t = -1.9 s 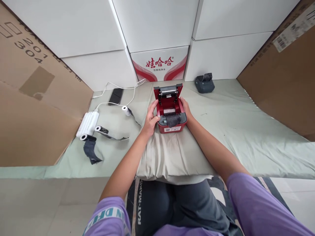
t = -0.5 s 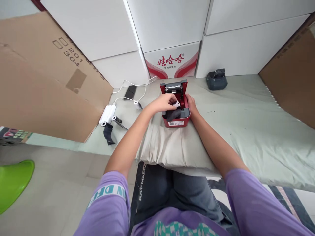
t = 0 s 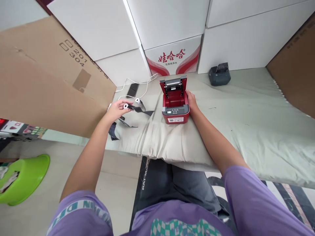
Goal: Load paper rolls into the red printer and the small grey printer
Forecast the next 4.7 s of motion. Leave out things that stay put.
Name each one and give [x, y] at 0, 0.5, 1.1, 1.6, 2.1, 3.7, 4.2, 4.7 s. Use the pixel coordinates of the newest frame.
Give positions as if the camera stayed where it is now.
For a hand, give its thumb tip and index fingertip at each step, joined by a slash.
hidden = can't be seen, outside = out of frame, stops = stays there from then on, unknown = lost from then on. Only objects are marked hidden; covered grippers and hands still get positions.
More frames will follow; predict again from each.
red printer: [175, 105] [175, 105] [175, 106] [175, 107] [176, 105] [245, 95] [246, 99] [246, 99]
paper roll with dark tail: [128, 107] [130, 115] stops
paper roll with dark tail: [139, 102] [139, 102] [165, 96] [176, 102] [175, 103] hidden hidden hidden
left hand: [135, 109]/[132, 104] [132, 110]/[134, 102] [167, 100]/[170, 90] [176, 105]/[180, 99] [173, 83]/[173, 82] [239, 116]/[220, 91] [218, 120]/[216, 103] [185, 102]/[187, 95]
right hand: [186, 86]/[183, 95] [186, 85]/[183, 95] [185, 86]/[183, 95] [185, 86]/[183, 95] [185, 86]/[182, 94] [262, 73]/[242, 81] [276, 53]/[263, 64] [204, 77]/[222, 74]

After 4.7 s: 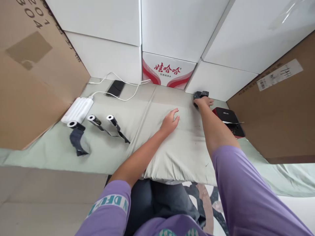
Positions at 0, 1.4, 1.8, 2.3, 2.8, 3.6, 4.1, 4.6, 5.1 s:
small grey printer: [200, 99] [172, 114] stops
left hand: [178, 116]/[179, 110] [159, 119]/[166, 111] [158, 119]/[166, 111] [159, 118]/[166, 112] [159, 118]/[166, 110] [158, 118]/[166, 111] [159, 118]/[166, 113] stops
right hand: [192, 97]/[204, 98] [164, 121]/[179, 111] [165, 120]/[178, 110] [165, 121]/[179, 110] [165, 121]/[180, 109] [165, 120]/[179, 110] [174, 115]/[183, 105] [180, 108]/[176, 106] [178, 108]/[176, 104]

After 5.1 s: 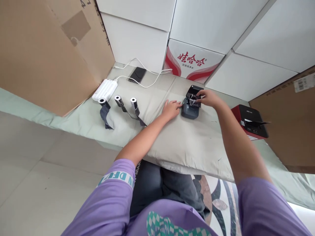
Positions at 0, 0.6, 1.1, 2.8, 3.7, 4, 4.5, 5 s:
paper roll with dark tail: [120, 102] [118, 101] [118, 101] hidden [211, 101] [210, 101] [209, 97] [200, 96]
paper roll with dark tail: [193, 100] [112, 101] [114, 113] stops
left hand: [177, 109]/[183, 106] [177, 109]/[183, 106] [177, 108]/[183, 103] [179, 107]/[184, 107] [186, 101]/[191, 90] [188, 98]/[190, 92] [187, 97]/[186, 92] [183, 100]/[185, 93]
right hand: [197, 101]/[195, 97] [114, 104]/[110, 101] [121, 102]/[120, 100] unknown

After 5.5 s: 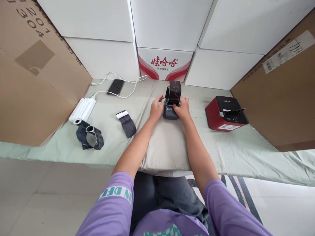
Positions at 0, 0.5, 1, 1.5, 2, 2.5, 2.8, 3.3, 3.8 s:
small grey printer: [171, 109] [171, 108] [171, 107] [172, 109] [172, 109] [172, 110] [171, 107] [201, 86] [203, 87]
paper roll with dark tail: [171, 100] [171, 100] [171, 106] hidden hidden hidden hidden hidden hidden
right hand: [172, 105]/[172, 101] [173, 103]/[173, 102] [183, 96]/[177, 102] [178, 99]/[181, 100] [175, 105]/[177, 95] [172, 119]/[174, 107] [164, 114]/[177, 105] [196, 90]/[207, 87] [197, 91]/[214, 86]

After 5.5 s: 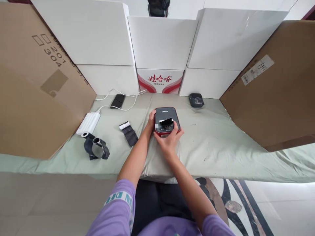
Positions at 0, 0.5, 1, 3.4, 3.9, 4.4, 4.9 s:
right hand: [155, 132]/[174, 121] [178, 106]/[173, 106] [174, 104]/[172, 110] [176, 102]/[172, 108] stops

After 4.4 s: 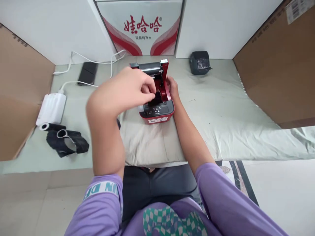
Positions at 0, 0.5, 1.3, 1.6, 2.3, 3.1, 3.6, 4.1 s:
paper roll with dark tail: [101, 111] [101, 111] [101, 111] [101, 111] [101, 111] [104, 104] [142, 87] [156, 94]
paper roll with dark tail: [156, 96] [154, 99] [151, 86] [46, 94] [82, 124] [83, 127] stops
left hand: [152, 96]/[152, 98] [137, 68]/[137, 87] [151, 91]/[158, 82] [68, 99]/[35, 70] [83, 125]/[85, 112] [107, 108]/[110, 100] [143, 93]/[144, 78] [154, 97]/[161, 92]

